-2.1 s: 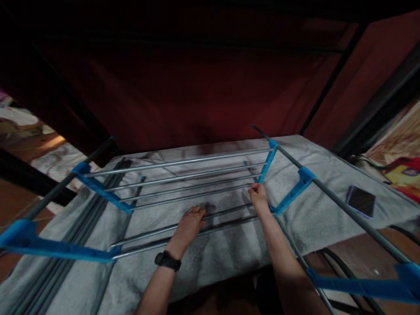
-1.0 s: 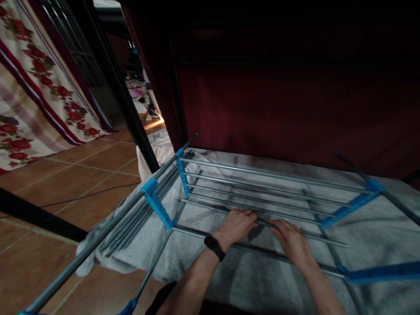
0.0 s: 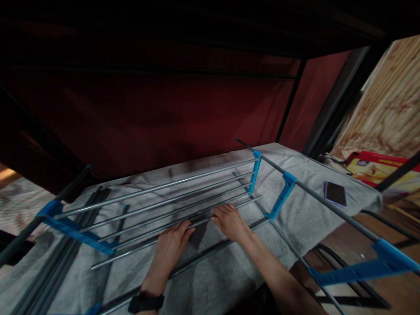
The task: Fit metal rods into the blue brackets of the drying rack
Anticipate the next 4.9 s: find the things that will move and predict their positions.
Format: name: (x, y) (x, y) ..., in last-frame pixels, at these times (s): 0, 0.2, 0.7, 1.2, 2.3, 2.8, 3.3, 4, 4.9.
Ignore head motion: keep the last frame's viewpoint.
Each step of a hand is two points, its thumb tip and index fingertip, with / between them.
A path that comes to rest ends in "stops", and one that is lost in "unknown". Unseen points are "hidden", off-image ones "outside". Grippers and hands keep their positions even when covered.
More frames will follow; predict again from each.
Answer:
gray metal rod: (200, 222) (201, 224) (207, 224) (204, 224) (203, 219) (201, 221) (207, 224) (200, 241) (201, 243)
left hand: (192, 229)/(192, 228) (192, 230)/(191, 234) (198, 230)/(196, 230) (196, 231)/(193, 232) (194, 228)/(192, 226) (194, 229)/(192, 229) (191, 237)/(189, 235) (189, 255)/(188, 253) (187, 256)/(190, 250)
right hand: (212, 220)/(213, 219) (210, 225)/(211, 221) (216, 226)/(218, 220) (212, 225)/(214, 221) (223, 203)/(225, 206) (234, 202)/(232, 203) (247, 208)/(246, 203) (243, 214)/(241, 208) (235, 212)/(237, 209)

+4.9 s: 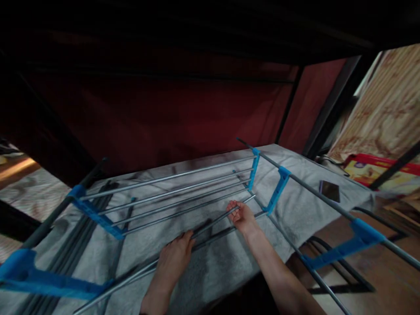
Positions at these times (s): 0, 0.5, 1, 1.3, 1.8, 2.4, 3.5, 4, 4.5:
gray metal rod: (202, 230) (213, 223) (210, 226) (206, 230) (204, 230) (212, 226) (200, 235) (207, 233) (209, 230)
left hand: (190, 240)/(193, 236) (200, 234)/(201, 232) (202, 234)/(203, 233) (207, 232)/(206, 230) (210, 232)/(210, 228) (189, 239)/(195, 238) (200, 240)/(199, 236) (201, 241)/(200, 236) (205, 235)/(205, 234)
right hand: (234, 204)/(236, 202) (254, 195)/(249, 193) (259, 191)/(256, 195) (258, 194)/(252, 196) unknown

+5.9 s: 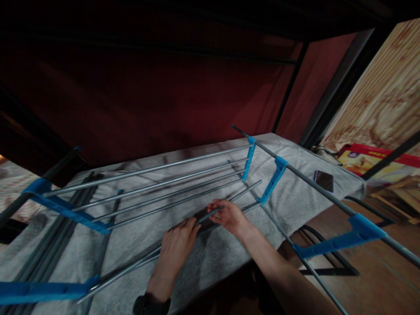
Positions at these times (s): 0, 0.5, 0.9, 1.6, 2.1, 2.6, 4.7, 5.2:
gray metal rod: (200, 220) (199, 211) (192, 210) (188, 210) (188, 211) (189, 206) (173, 221) (167, 217)
left hand: (197, 226)/(197, 226) (183, 223)/(185, 219) (169, 224)/(174, 218) (155, 226)/(163, 219) (126, 235)/(133, 223) (117, 233)/(112, 231) unknown
right hand: (216, 205)/(215, 203) (221, 196)/(221, 197) (213, 197)/(210, 198) (210, 199)/(206, 201) (223, 199)/(221, 197) (220, 202)/(219, 199) (228, 195)/(229, 194) (235, 188)/(237, 189)

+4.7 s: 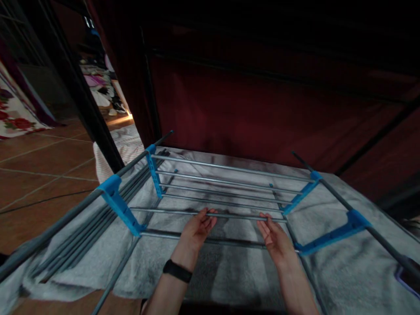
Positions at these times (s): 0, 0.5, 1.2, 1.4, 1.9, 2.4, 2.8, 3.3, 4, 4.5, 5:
gray metal rod: (209, 214) (205, 209) (220, 210) (220, 211) (226, 212) (230, 217) (232, 220) (229, 219) (222, 220) stops
right hand: (268, 219)/(269, 219) (276, 216)/(278, 218) (245, 216)/(244, 213) (248, 213)/(246, 215) (259, 216)/(259, 216) (263, 220)/(264, 217) (260, 221)/(262, 216) (259, 220)/(260, 214) (295, 230)/(291, 221) (304, 234)/(297, 224) (304, 231)/(297, 221)

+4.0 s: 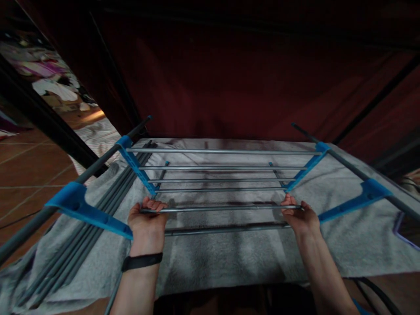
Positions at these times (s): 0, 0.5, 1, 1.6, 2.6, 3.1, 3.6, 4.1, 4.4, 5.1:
gray metal rod: (224, 208) (224, 208) (222, 208) (216, 207) (212, 204) (217, 202) (219, 199) (218, 200) (218, 199) (213, 200)
left hand: (141, 206)/(143, 202) (133, 210)/(140, 202) (128, 210)/(137, 203) (127, 203)/(141, 200) (204, 198)/(203, 196) (214, 199)/(214, 196) (215, 200)/(216, 195) (219, 199)/(215, 196) (220, 200)/(219, 196) (220, 194)/(219, 199)
right hand: (300, 205)/(295, 197) (309, 207)/(302, 199) (309, 205)/(302, 197) (301, 206)/(294, 196) (281, 198)/(278, 193) (250, 200)/(251, 197) (248, 200)/(248, 198) stops

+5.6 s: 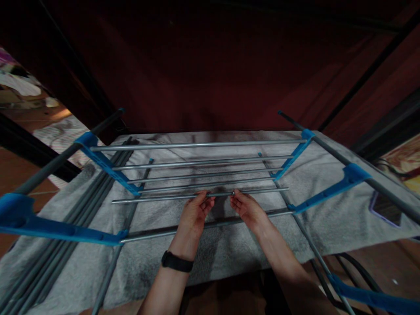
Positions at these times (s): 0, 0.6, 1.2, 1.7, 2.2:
gray metal rod: (203, 195) (205, 195) (210, 194) (222, 191) (227, 189)
left hand: (206, 193)/(206, 192) (199, 194)/(201, 192) (194, 193)/(195, 190) (188, 192)/(189, 189) (158, 195)/(166, 190)
right hand: (235, 191)/(235, 193) (236, 191)/(238, 193) (239, 191)/(243, 191) (247, 191)/(251, 189) (254, 190)/(256, 186)

